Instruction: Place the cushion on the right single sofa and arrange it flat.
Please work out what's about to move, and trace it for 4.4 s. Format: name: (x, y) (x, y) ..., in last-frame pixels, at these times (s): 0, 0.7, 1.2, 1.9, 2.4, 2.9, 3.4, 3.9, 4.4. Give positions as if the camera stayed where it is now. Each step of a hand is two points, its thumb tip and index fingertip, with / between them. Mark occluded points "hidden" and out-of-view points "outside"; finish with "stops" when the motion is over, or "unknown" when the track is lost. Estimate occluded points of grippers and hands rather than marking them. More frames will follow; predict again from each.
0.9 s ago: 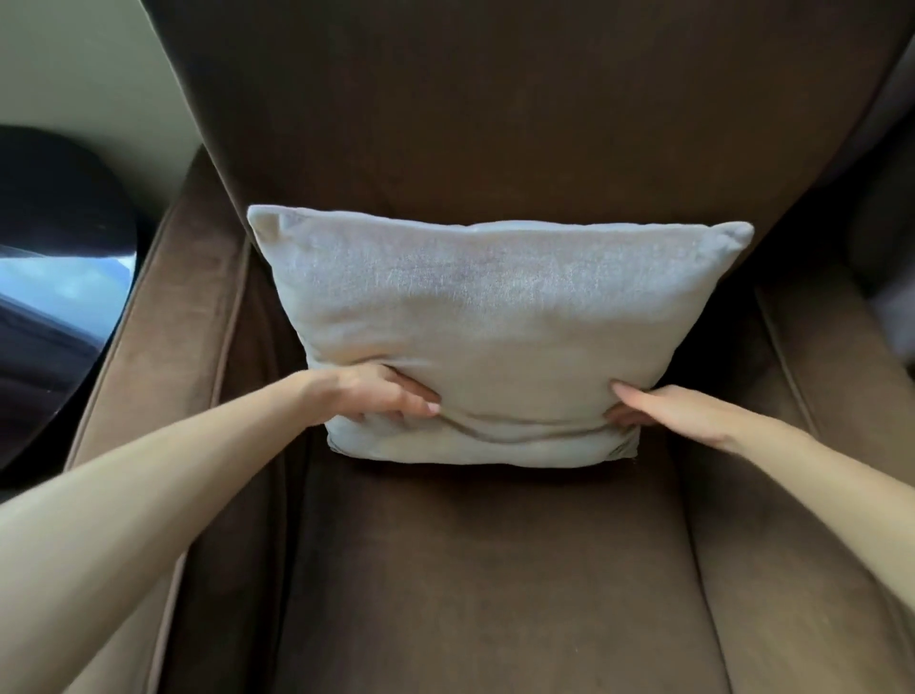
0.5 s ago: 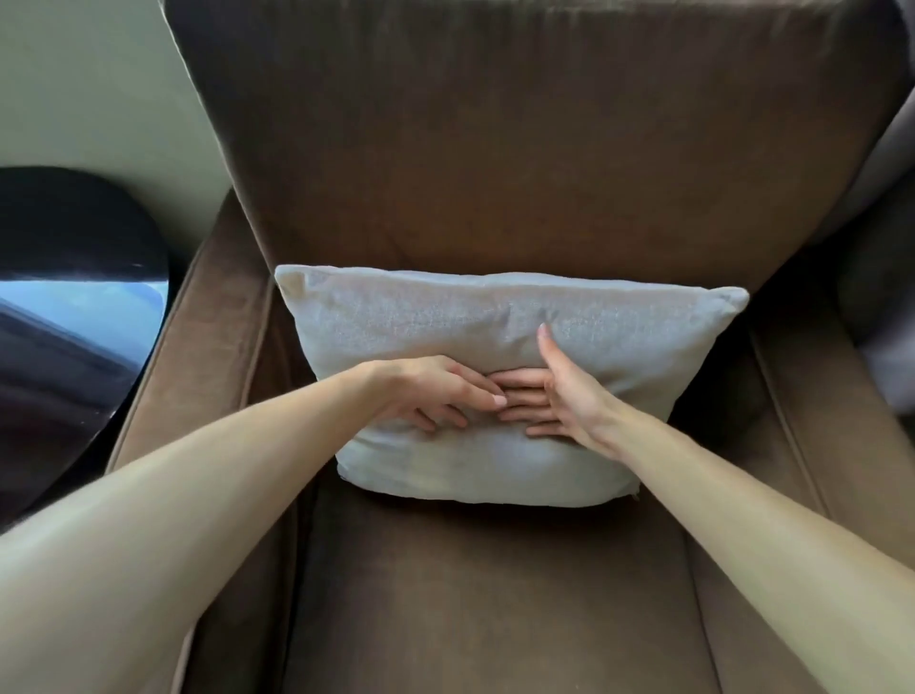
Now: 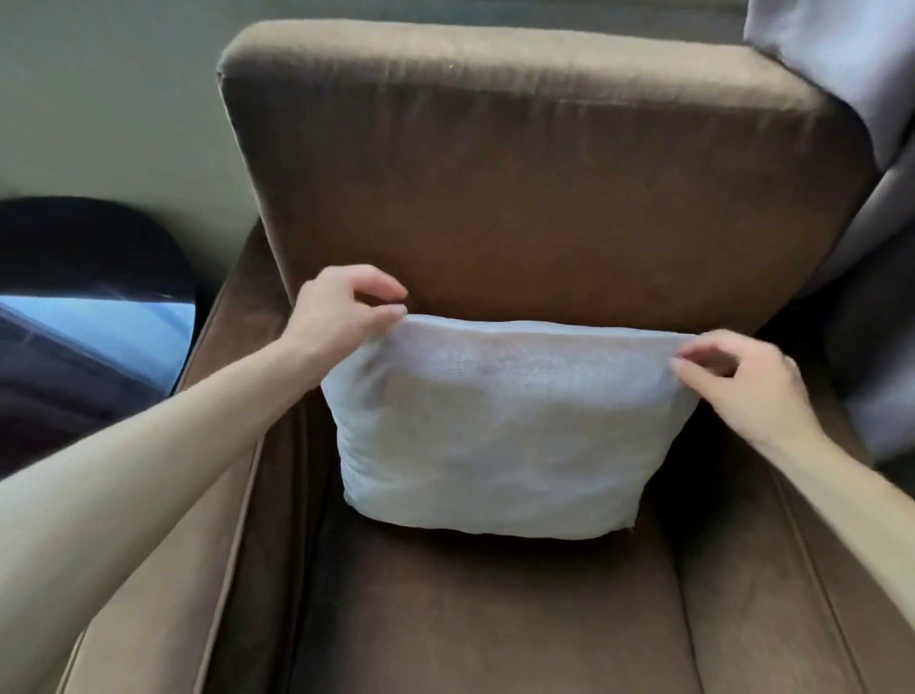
light grey velvet cushion: (503, 425) (496, 419) (475, 420) (472, 419) (498, 418) (519, 424) (530, 423) (503, 419) (501, 420)
left hand: (400, 310)/(403, 294) (306, 311)/(312, 315) (311, 425)/(342, 434) (306, 396)/(351, 405) (319, 302)/(325, 314) (604, 346)/(582, 300) (680, 350)/(649, 315) (709, 328)/(693, 327) (686, 320)/(679, 322)
right hand: (674, 367)/(674, 362) (721, 349)/(706, 347) (389, 304)/(396, 280) (425, 335)/(433, 299) (735, 358)/(712, 358) (668, 440)/(676, 402) (649, 494)/(652, 439) (615, 518)/(623, 477) (648, 500)/(643, 485)

